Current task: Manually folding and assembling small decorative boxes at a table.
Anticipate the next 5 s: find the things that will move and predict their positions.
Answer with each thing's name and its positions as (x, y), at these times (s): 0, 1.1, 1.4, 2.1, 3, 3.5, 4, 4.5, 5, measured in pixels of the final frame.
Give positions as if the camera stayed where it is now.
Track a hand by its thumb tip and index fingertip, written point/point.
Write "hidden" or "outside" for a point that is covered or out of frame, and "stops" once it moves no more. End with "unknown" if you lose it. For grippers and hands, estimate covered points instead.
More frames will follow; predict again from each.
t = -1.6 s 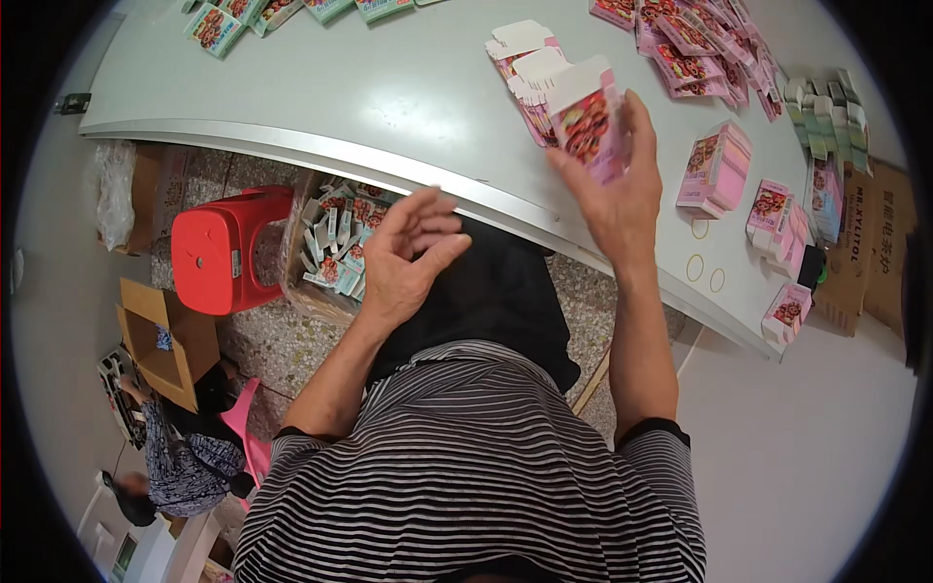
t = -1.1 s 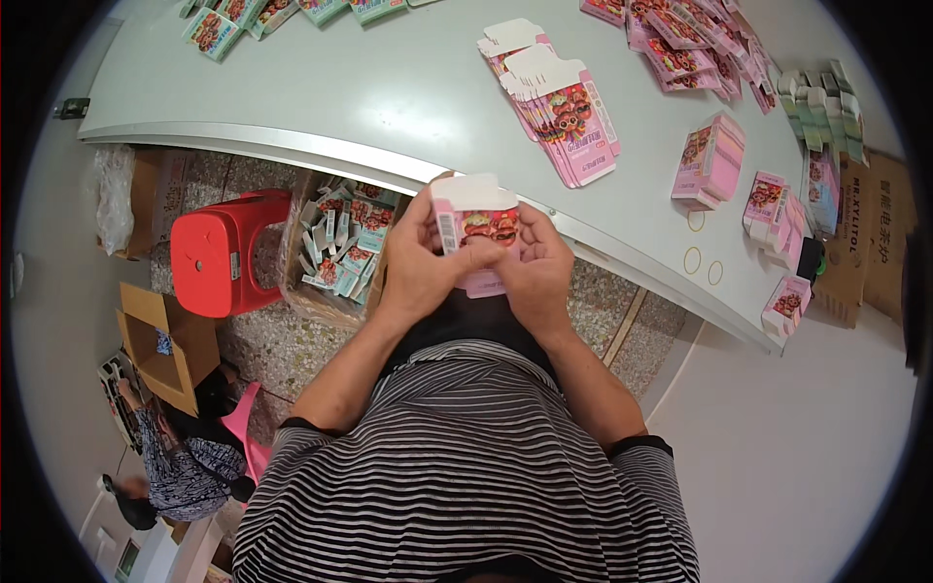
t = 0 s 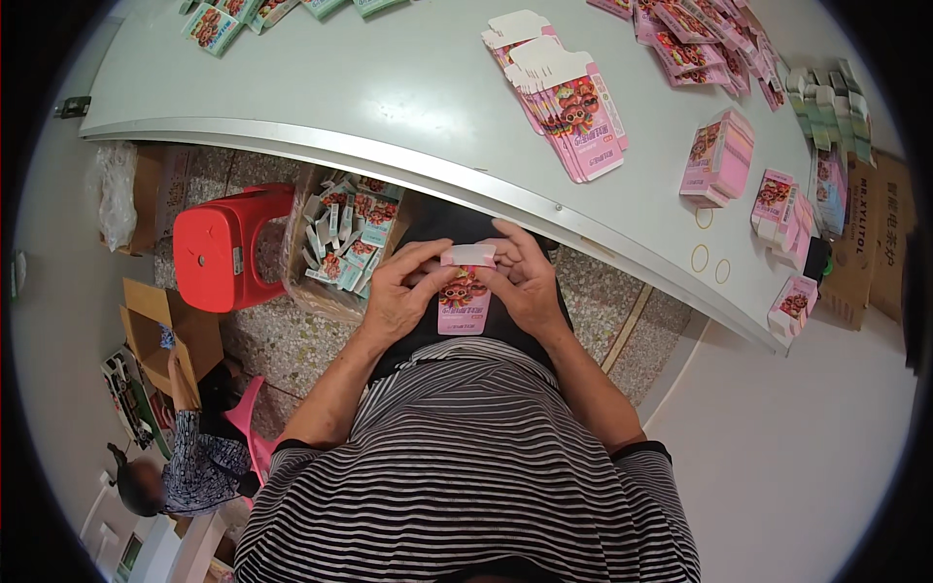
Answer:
small pink printed box: (465, 294) (464, 313) (487, 268) hidden hidden hidden hidden hidden hidden
small pink printed box: (586, 114) (586, 114) (586, 114) (588, 113) (467, 250) (468, 302) (468, 318) (469, 320) (490, 284)
left hand: (445, 271)/(446, 249) (455, 303)/(460, 287) (439, 282)/(428, 233) (438, 256)/(421, 211) (450, 249)/(432, 203) (457, 282)/(457, 260) (451, 296)/(456, 290) (451, 311)/(457, 300) (442, 287)/(446, 256)
right hand: (483, 270)/(481, 254) (485, 301)/(475, 283) (517, 253)/(511, 237) (560, 148)/(637, 99) (488, 247)/(504, 199) (486, 281)/(489, 273) (488, 298)/(479, 289) (486, 302)/(478, 290) (516, 266)/(515, 249)

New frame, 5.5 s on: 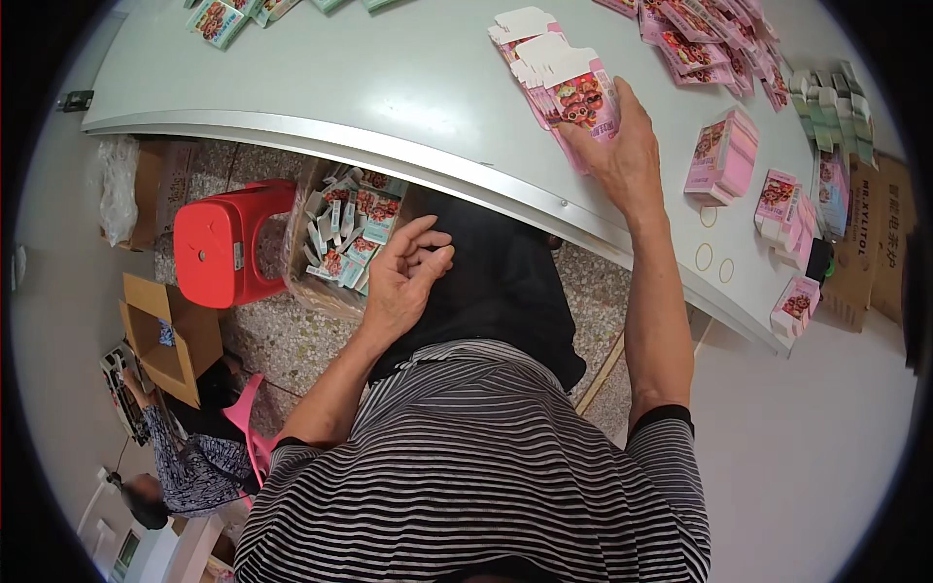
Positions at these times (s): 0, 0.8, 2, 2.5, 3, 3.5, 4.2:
small pink printed box: (586, 105) (610, 108) (469, 248) (466, 300) (467, 309) (467, 316) (467, 319)
left hand: (443, 253)/(434, 221) (459, 248)/(448, 213) (449, 252)/(429, 202) (449, 277)/(453, 255) (452, 282)/(454, 267) (449, 294)/(457, 283) (450, 300)/(458, 291)
right hand: (566, 128)/(623, 82) (579, 140)/(652, 93) (488, 243)/(499, 201) (479, 280)/(482, 256) (491, 277)/(480, 273) (482, 289)/(474, 282) (486, 295)/(474, 288)

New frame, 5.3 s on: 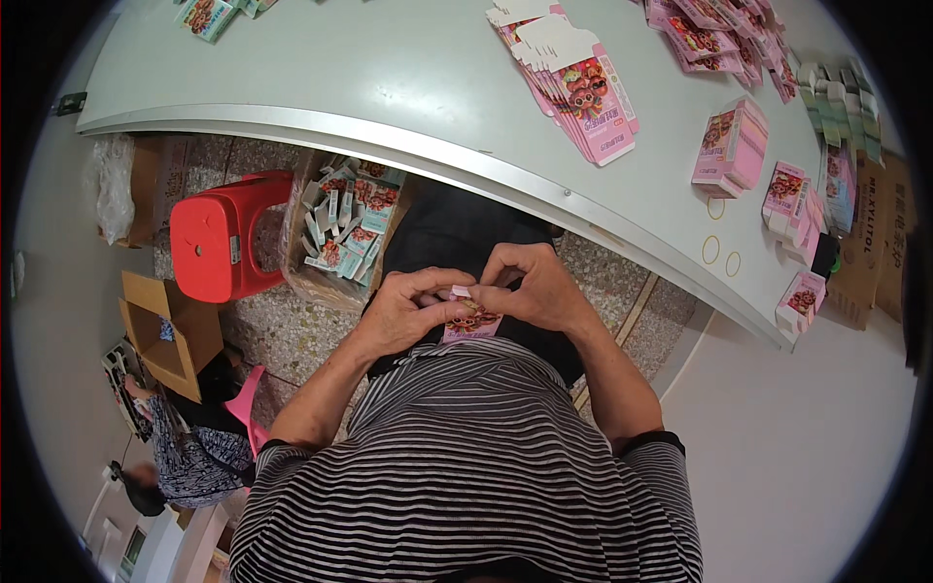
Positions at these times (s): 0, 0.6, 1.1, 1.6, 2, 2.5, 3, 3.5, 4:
small pink printed box: (596, 95) (596, 95) (596, 95) (596, 95) (596, 95) (596, 95) (496, 174) (475, 228) (464, 270)
left hand: (465, 311)/(471, 286) (481, 320)/(486, 290) (476, 314)/(479, 287) (461, 301)/(466, 282) (457, 290)/(462, 263) (434, 246)/(435, 222) (487, 280)/(445, 139) (464, 228)/(432, 180) (446, 271)/(443, 231)
right hand: (478, 294)/(488, 290) (485, 296)/(501, 288) (479, 296)/(494, 292) (493, 309)/(489, 283) (499, 292)/(492, 274) (567, 119)/(634, 66) (486, 246)/(548, 130) (482, 233)/(486, 198) (480, 261)/(480, 229)

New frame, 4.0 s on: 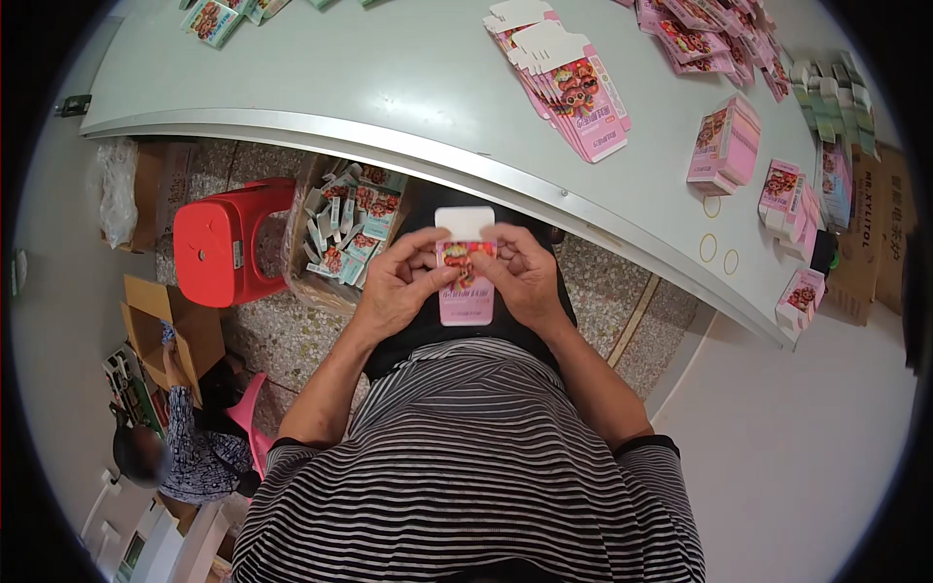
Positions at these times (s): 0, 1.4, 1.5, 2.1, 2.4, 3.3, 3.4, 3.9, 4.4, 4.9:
small pink printed box: (465, 271) (463, 308) (464, 309) (469, 300) hidden hidden hidden hidden hidden hidden
small pink printed box: (586, 95) (586, 95) (586, 95) (586, 95) (586, 95) (479, 216) (477, 226) (470, 247) (469, 297) (468, 306)
left hand: (448, 272)/(445, 233) (449, 287)/(457, 279) (450, 290)/(458, 280) (446, 286)/(449, 255) (429, 252)/(426, 221) (496, 257)/(483, 167) (497, 244)/(484, 189) (454, 246)/(437, 199) (454, 280)/(454, 257) (453, 279)/(456, 270)
right hand: (481, 262)/(481, 231) (486, 285)/(475, 278) (485, 287)/(476, 278) (487, 297)/(481, 273) (646, 92)/(672, 57) (469, 269)/(518, 166) (475, 250)/(500, 185) (484, 243)/(503, 194) (484, 280)/(486, 262) (497, 279)/(486, 271)

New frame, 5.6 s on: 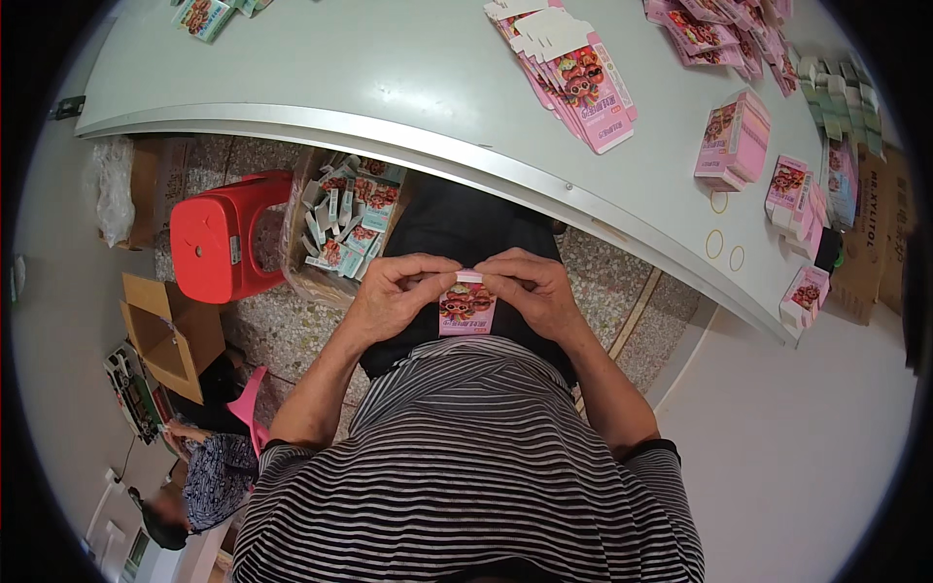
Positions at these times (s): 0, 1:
left hand: (446, 280)/(455, 274) (470, 307)/(478, 282)
right hand: (489, 283)/(478, 271) (496, 290)/(497, 288)

